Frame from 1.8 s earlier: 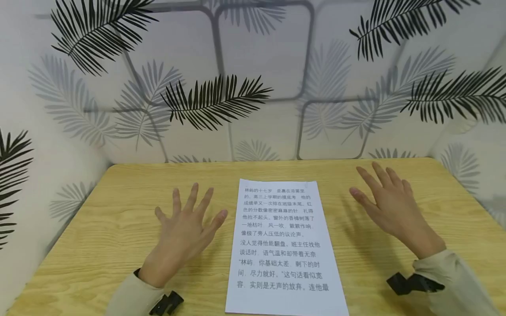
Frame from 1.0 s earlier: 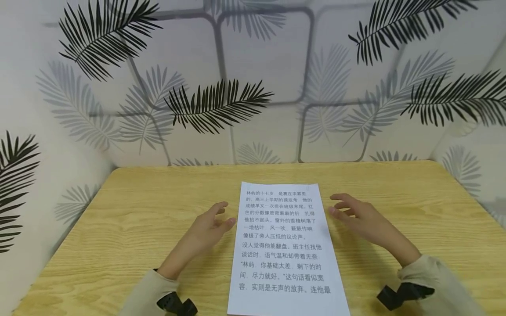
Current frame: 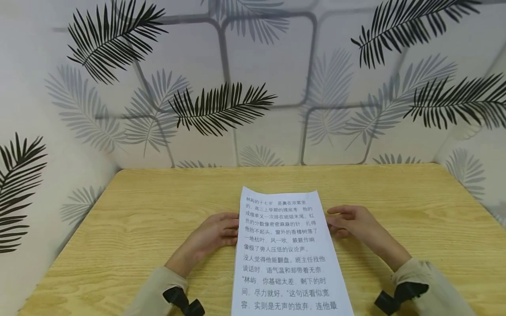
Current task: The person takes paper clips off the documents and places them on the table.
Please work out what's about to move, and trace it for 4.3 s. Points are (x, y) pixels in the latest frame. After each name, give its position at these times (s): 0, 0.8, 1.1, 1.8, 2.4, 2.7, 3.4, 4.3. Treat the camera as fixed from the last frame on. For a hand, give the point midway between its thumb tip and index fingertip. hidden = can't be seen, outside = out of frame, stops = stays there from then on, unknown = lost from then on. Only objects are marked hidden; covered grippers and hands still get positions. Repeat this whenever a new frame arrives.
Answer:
white printed document sheets: (287, 255) (284, 265) (281, 262) (284, 240) (285, 245) (285, 248) (284, 250) (281, 247)
small silver paper clip: hidden hidden hidden (313, 158) (324, 162) (323, 164) (345, 166) (354, 177)
left hand: (243, 215) (244, 229) (242, 227) (237, 204) (238, 204) (239, 207) (237, 210) (235, 207)
right hand: (322, 211) (316, 223) (316, 223) (327, 162) (319, 159) (320, 162) (340, 160) (347, 174)

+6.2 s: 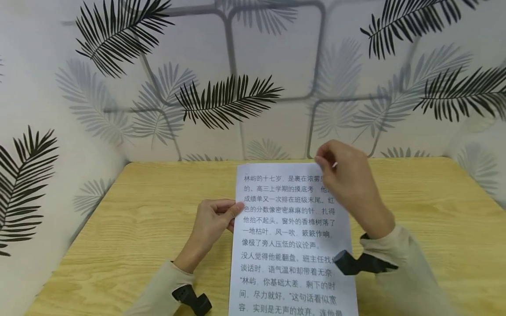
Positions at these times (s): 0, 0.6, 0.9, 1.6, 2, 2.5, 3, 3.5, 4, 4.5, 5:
small silver paper clip: (247, 169) (251, 165) (252, 165) (247, 163) (247, 164) (260, 153) (309, 138) (349, 153) (355, 176) (361, 196) (363, 198)
right hand: (314, 158) (254, 161) (253, 160) (250, 160) (252, 162) (262, 149) (308, 133) (346, 154) (362, 185) (361, 197) (360, 191)

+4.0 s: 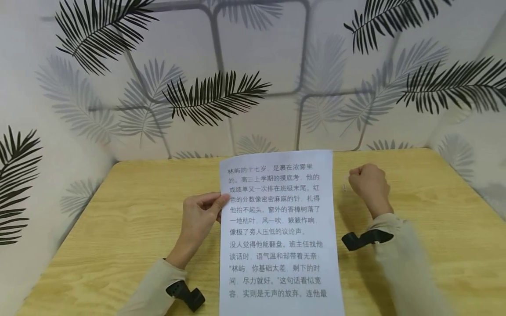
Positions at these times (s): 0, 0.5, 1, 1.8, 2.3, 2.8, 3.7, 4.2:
white printed document sheets: (279, 230) (279, 231) (279, 232) (282, 219) (286, 213) (288, 208) (287, 213) (286, 216)
small silver paper clip: (343, 169) (349, 189) (351, 190) hidden hidden hidden hidden hidden
right hand: (349, 178) (349, 189) (347, 184) (321, 205) (321, 194) (322, 190) (320, 193) (318, 196)

